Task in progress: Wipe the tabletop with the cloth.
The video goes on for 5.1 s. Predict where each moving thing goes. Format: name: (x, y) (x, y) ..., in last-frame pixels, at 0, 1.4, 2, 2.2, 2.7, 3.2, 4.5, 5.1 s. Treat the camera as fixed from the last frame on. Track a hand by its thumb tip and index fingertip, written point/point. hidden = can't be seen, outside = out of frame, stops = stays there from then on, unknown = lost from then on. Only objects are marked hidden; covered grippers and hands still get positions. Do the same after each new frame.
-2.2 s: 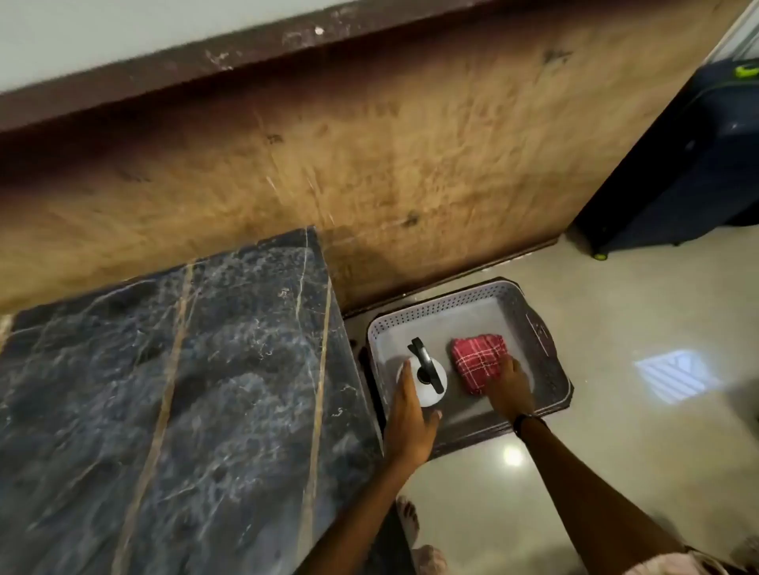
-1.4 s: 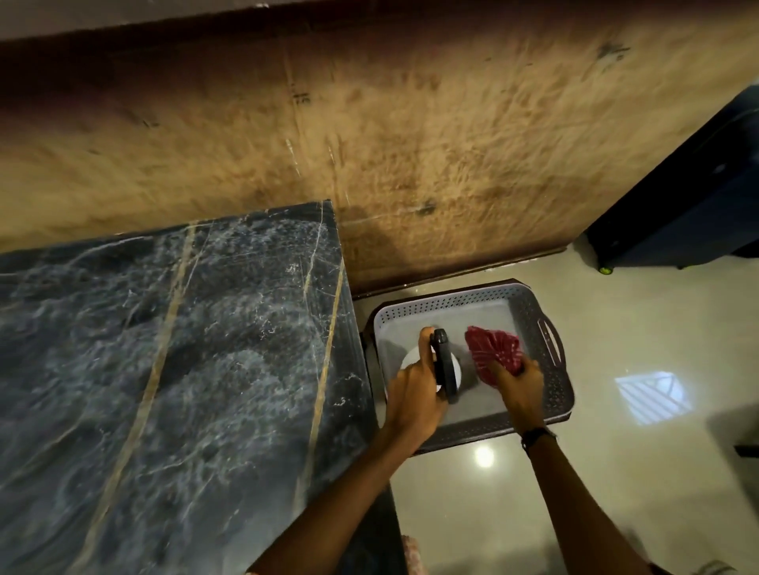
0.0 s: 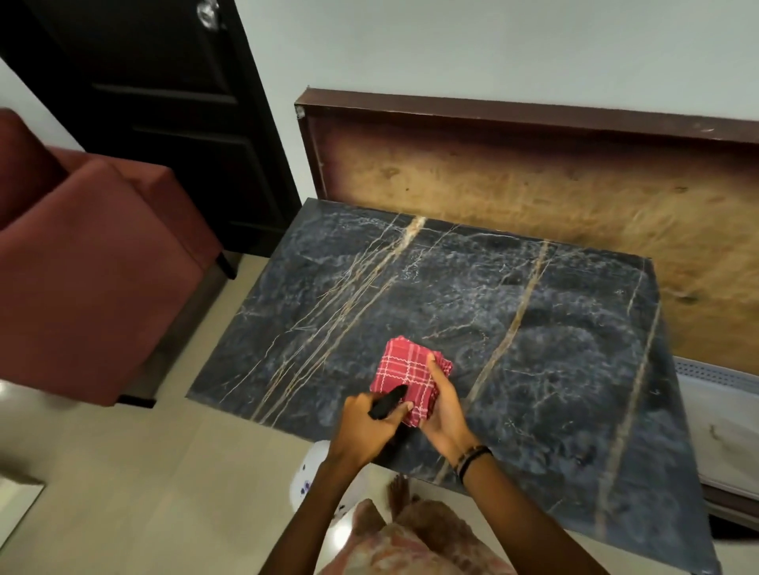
white spray bottle with black trigger: (342, 460) (272, 433) (176, 373) (140, 362) (120, 365) (128, 360) (165, 331) (192, 303)
red checked cloth: (410, 377) (345, 357) (280, 338) (257, 341) (238, 380) (217, 381) (239, 345) (250, 295)
left hand: (410, 406)/(395, 417) (346, 369)/(339, 371) (227, 318)/(225, 328) (175, 308)/(170, 301) (148, 318)/(149, 329) (154, 313)/(156, 323) (188, 293)/(190, 297) (214, 272)/(217, 275)
right hand: (425, 360)/(403, 365) (365, 330)/(335, 337) (276, 321)/(284, 321) (246, 344)/(261, 327) (215, 398)/(234, 364) (196, 404)/(203, 370) (215, 363)/(225, 334) (229, 308)/(240, 289)

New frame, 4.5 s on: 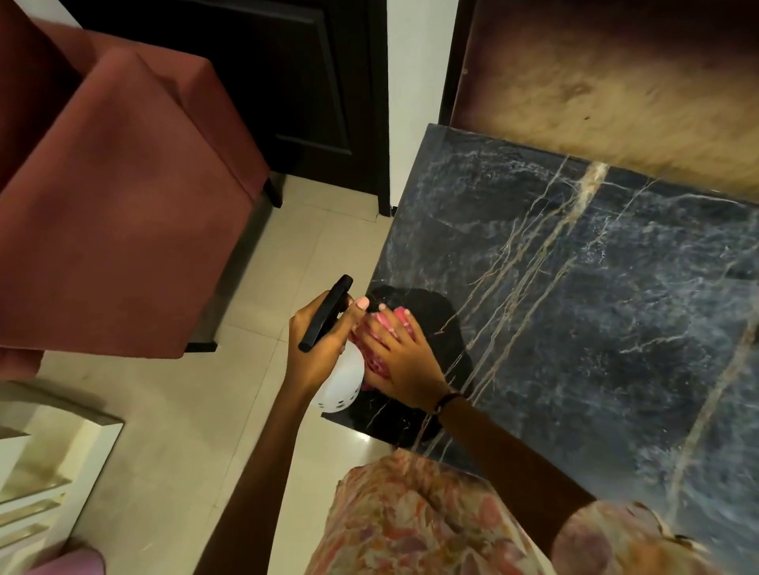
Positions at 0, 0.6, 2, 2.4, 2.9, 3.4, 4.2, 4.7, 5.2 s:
white spray bottle with black trigger: (334, 359) (367, 319) (382, 280) (389, 257) (406, 235) (417, 228) (441, 217) (452, 224) (465, 237)
red checked cloth: (384, 344) (391, 276) (412, 229) (451, 184) (464, 182) (461, 182) (520, 152) (554, 183) (565, 201)
left hand: (359, 303)/(355, 305) (392, 272)/(388, 272) (392, 255)/(402, 237) (398, 229)/(409, 207) (415, 209)/(425, 190) (425, 199)/(435, 187) (457, 185)/(467, 174) (468, 195)/(477, 187) (484, 210)/(497, 203)
right hand: (360, 368)/(361, 327) (371, 296)/(372, 265) (395, 249)/(396, 216) (432, 198)/(440, 163) (451, 194)/(454, 163) (450, 195)/(450, 163) (501, 161)/(513, 134) (535, 191)/(542, 168) (547, 210)/(552, 186)

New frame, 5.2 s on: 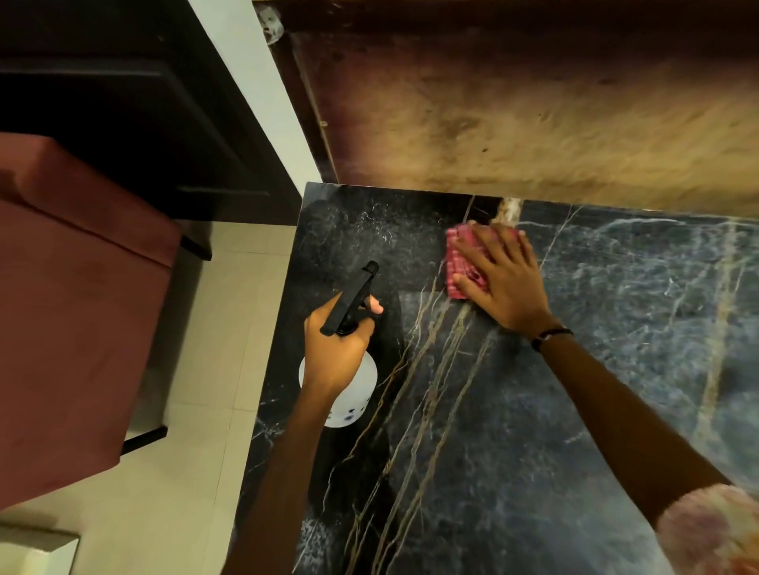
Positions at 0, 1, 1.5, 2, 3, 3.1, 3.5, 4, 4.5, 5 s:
white spray bottle with black trigger: (343, 362) (337, 400) (336, 441) (330, 464) outside outside outside outside outside outside
red checked cloth: (477, 261) (473, 272) (477, 280) (472, 304) (385, 455) (434, 449) (396, 445) (409, 474) (413, 531) outside
left hand: (364, 317)/(377, 306) (362, 354)/(375, 343) (359, 391)/(372, 379) (356, 411)/(368, 400) (336, 512)/(345, 520) (333, 525)/(342, 526) (328, 571)/(342, 566) outside outside outside
right hand: (456, 277)/(460, 240) (447, 284)/(458, 246) (447, 293)/(463, 254) (442, 317)/(456, 278) (366, 488)/(364, 431) (412, 476)/(413, 418) (369, 469)/(374, 419) (375, 501)/(384, 443) (387, 563)/(387, 500) outside

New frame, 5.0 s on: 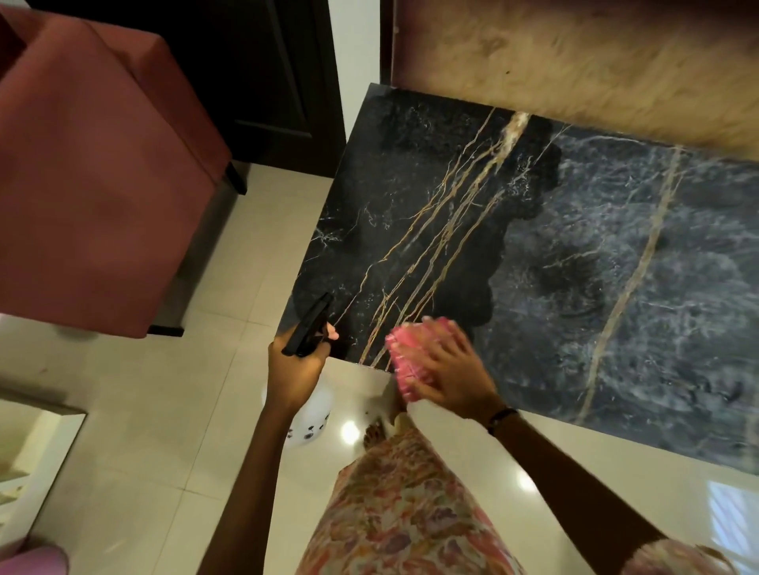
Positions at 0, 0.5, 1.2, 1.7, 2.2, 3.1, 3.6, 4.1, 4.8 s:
white spray bottle with black trigger: (300, 387) (329, 396) (392, 388) (451, 358) (479, 326) (463, 281) (470, 233) (481, 199) (502, 166)
red checked cloth: (421, 356) (430, 364) (510, 396) (523, 358) (560, 287) (522, 302) (522, 218) (571, 190) (564, 143)
left hand: (325, 341)/(334, 336) (361, 344)/(365, 346) (426, 351)/(442, 343) (480, 328)/(495, 322) (502, 296)/(521, 288) (486, 259)/(507, 243) (499, 212)/(513, 202) (509, 179)/(522, 170) (529, 149)/(546, 138)
right hand: (405, 379)/(402, 341) (413, 385)/(412, 347) (496, 417)/(494, 377) (505, 371)/(501, 338) (539, 294)/(542, 264) (513, 317)/(502, 284) (506, 222)/(506, 201) (553, 191)/(558, 175) (547, 140)/(551, 127)

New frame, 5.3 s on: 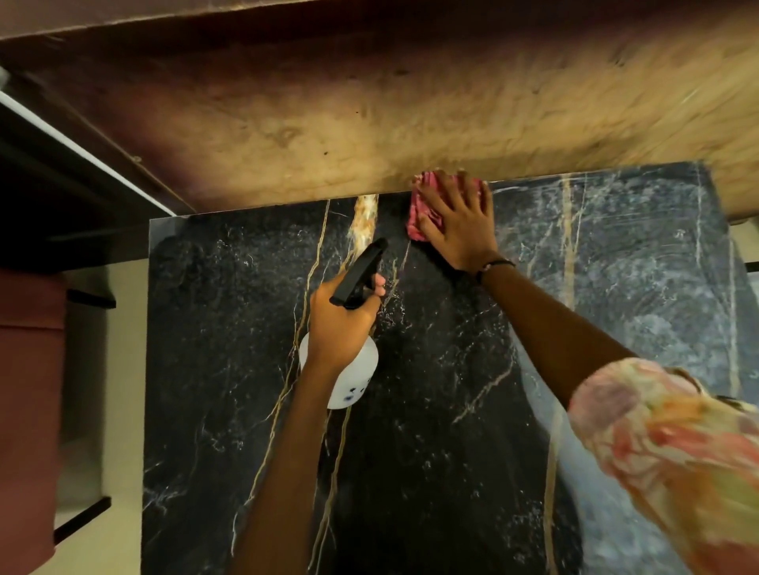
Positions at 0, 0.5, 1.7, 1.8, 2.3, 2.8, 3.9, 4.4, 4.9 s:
white spray bottle with black trigger: (344, 346) (350, 343) (461, 346) (467, 351) (490, 371) (517, 409) (540, 512) (563, 557) outside
red checked cloth: (442, 207) (475, 239) (550, 233) (564, 207) (585, 259) (548, 312) (539, 336) (591, 358) (626, 428)
left hand: (373, 294)/(386, 281) (383, 286)/(393, 281) (477, 295)/(495, 284) (481, 301)/(504, 290) (504, 317)/(527, 307) (528, 353)/(558, 344) (554, 442)/(575, 439) (570, 485)/(595, 481) (588, 530)/(608, 530)
right hand: (422, 218)/(424, 185) (460, 254)/(454, 220) (539, 248)/(525, 217) (550, 219)/(542, 190) (573, 275)/(558, 241) (538, 332)/(520, 297) (521, 354)/(507, 316) (575, 378)/(556, 338) (618, 451)/(592, 407)

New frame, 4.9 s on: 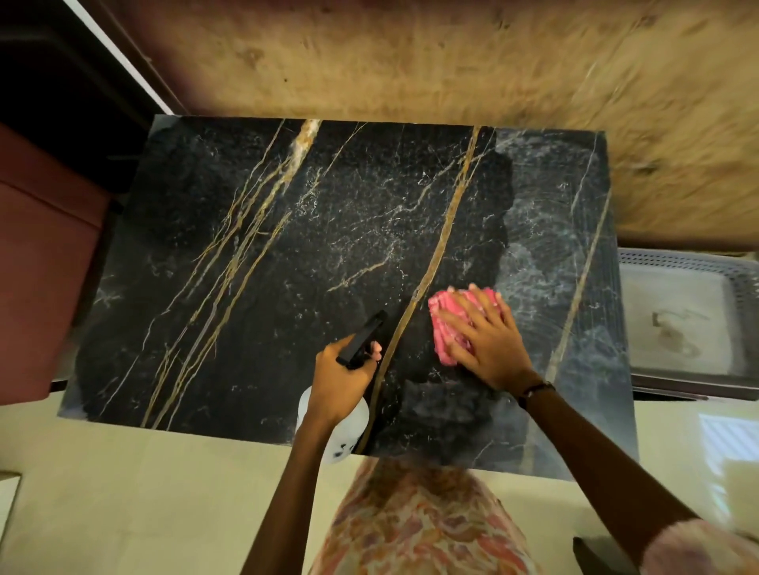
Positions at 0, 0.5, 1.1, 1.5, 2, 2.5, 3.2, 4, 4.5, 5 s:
white spray bottle with black trigger: (338, 401) (308, 448) (286, 496) (274, 519) (298, 527) (338, 526) (427, 469) (479, 398) (484, 357) (466, 299)
red checked cloth: (463, 325) (432, 405) (392, 448) (398, 399) (479, 406) (546, 434) (615, 363) (554, 306) (589, 280) (583, 307)
left hand: (375, 355)/(384, 351) (348, 399)/(355, 393) (326, 440)/(332, 438) (315, 459)/(321, 453) (346, 469)/(352, 467) (390, 477)/(399, 480) (465, 424)/(484, 422) (505, 352)/(524, 345) (514, 315)/(527, 310) (494, 263)/(509, 256)
right hand: (448, 338)/(444, 307) (420, 426)/(407, 389) (377, 470)/(369, 430) (375, 413)/(378, 374) (457, 415)/(464, 377) (526, 443)/(532, 401) (589, 369)/(599, 337) (533, 315)/(533, 282) (568, 291)/(566, 262) (568, 315)/(560, 286)

